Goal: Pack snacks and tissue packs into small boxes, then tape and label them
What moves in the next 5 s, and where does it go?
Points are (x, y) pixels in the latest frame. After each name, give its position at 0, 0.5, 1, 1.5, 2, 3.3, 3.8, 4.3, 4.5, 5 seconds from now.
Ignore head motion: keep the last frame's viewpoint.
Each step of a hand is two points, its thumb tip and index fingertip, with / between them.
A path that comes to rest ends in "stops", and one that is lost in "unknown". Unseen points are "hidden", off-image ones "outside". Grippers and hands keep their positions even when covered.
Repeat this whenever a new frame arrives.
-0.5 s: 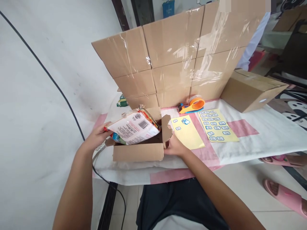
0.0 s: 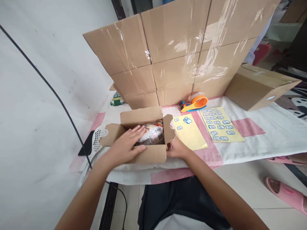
small cardboard box: (141, 136) (141, 142) (142, 136) (143, 138) (144, 135) (138, 142) stops
red and white snack bag: (150, 134) (135, 129) (135, 129) (135, 129) hidden hidden hidden hidden hidden hidden
orange and blue tape dispenser: (195, 103) (195, 103) (195, 103) (195, 103) (195, 103) (208, 116) (211, 118) (206, 112) (205, 111) (188, 103)
strip of clear tape: hidden hidden hidden hidden hidden hidden (199, 144) (204, 149) (193, 150) (188, 149)
left hand: (139, 141)/(143, 126) (103, 181)/(101, 138) (122, 146)/(108, 128) (120, 142)/(110, 120) (147, 147)/(140, 130) (200, 139)/(200, 140) (201, 146)/(192, 142) (204, 150)/(194, 149) (196, 150)/(185, 151) (187, 151)/(178, 153)
right hand: (158, 153)/(161, 125) (159, 147)/(157, 136) (159, 136)/(162, 114) (158, 138)/(163, 112) (159, 140)/(154, 130) (215, 125)/(214, 132) (224, 113)/(226, 126) unknown

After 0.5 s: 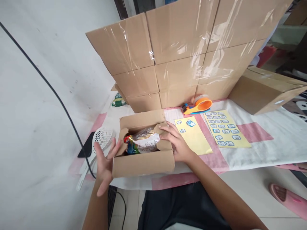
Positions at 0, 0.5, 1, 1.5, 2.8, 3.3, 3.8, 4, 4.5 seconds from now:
small cardboard box: (143, 146) (144, 139) (145, 141) (145, 139) (140, 145) stops
orange and blue tape dispenser: (199, 105) (199, 105) (199, 105) (199, 105) (215, 121) (218, 123) (212, 116) (210, 114) (192, 106)
strip of clear tape: hidden hidden hidden hidden hidden (206, 151) (210, 156) (199, 157) (193, 155)
left hand: (102, 189)/(101, 141) (123, 150)/(108, 131) (121, 146)/(111, 122) (149, 152)/(142, 134) (208, 147)/(207, 147) (207, 154)/(197, 148) (210, 157)/(199, 156) (202, 157)/(190, 157) (192, 158)/(182, 159)
right hand: (161, 152)/(160, 140) (162, 141)/(165, 118) (161, 143)/(166, 116) (162, 145)/(157, 134) (224, 131)/(222, 138) (233, 119)/(234, 133) unknown

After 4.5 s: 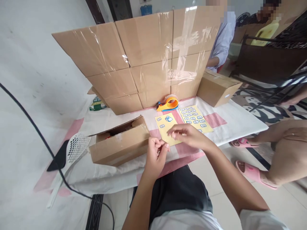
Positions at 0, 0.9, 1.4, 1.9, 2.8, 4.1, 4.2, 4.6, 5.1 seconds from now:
small cardboard box: (120, 142) (127, 142) (129, 141) (121, 138) stops
yellow sheet with few stickers: (167, 127) (167, 127) (167, 127) (167, 127) (167, 127) (167, 133) (168, 133) (174, 138) (173, 132)
small blue and white label sticker: (162, 126) (162, 126) (162, 126) (162, 126) hidden (164, 130) (166, 130) (167, 131) (164, 133)
strip of clear tape: (166, 141) (118, 135) (119, 134) (119, 131) stops
left hand: (166, 143)/(159, 146) (113, 143)/(117, 133) (116, 147)/(123, 139) (152, 153)/(154, 145) (171, 134)/(164, 125) (162, 133)/(161, 134) (165, 133)/(164, 134) (164, 133)/(163, 133) (160, 135)/(160, 137)
right hand: (169, 131)/(168, 133) (119, 130)/(122, 133) (130, 121)/(135, 107) (169, 129)/(174, 118) (174, 126)/(173, 119) (171, 127)/(166, 120) (171, 127)/(167, 120) (168, 123)/(160, 116) (164, 120)/(162, 119)

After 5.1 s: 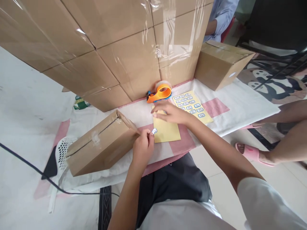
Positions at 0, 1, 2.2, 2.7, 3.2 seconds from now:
small cardboard box: (102, 144) (107, 139) (101, 145) (176, 115) (255, 82)
small blue and white label sticker: (154, 131) (131, 126) hidden hidden hidden
left hand: (151, 133)/(152, 135) (121, 143)/(107, 125) (117, 145)/(106, 126) (113, 173)/(93, 161) (114, 157)/(114, 146)
right hand: (154, 116)/(151, 115) (132, 126)/(131, 129) (130, 150)/(126, 122) unknown

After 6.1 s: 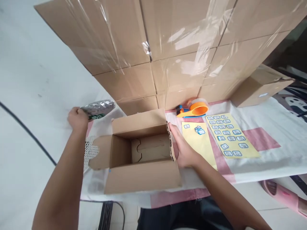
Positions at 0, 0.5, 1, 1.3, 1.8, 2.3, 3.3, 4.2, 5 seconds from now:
small cardboard box: (139, 152) (144, 152) (143, 151) (143, 150) (145, 145) (145, 143) (150, 142) (144, 148) (144, 148)
green and clear snack bag: hidden (82, 220) (148, 149) (146, 150) (146, 145) (144, 141) hidden hidden hidden
orange and blue tape dispenser: (194, 109) (194, 109) (194, 109) (194, 109) (194, 109) (194, 109) (194, 108) (223, 150) (214, 150)
right hand: (165, 164)/(168, 123) (164, 168)/(166, 125) (164, 163)/(168, 122) (164, 162)/(167, 122) (164, 160)/(168, 122) (167, 156)/(166, 138) (191, 109)/(193, 109) (223, 164)/(222, 171) (219, 137)/(220, 149)

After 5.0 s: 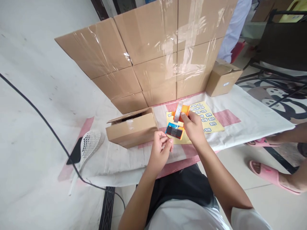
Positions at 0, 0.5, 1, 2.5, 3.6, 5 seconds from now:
orange and blue tape dispenser: (178, 121) (179, 104) (166, 101) stops
strip of clear tape: (170, 138) (168, 139) (163, 140) (131, 121) (130, 125) (131, 124)
left hand: (171, 138)/(165, 139) (170, 136)/(163, 139) (164, 137)/(158, 140) (131, 134)/(133, 126) (131, 133)/(124, 122) (176, 143)/(178, 134)
right hand: (181, 112)/(184, 121) (183, 101)/(183, 107) unknown

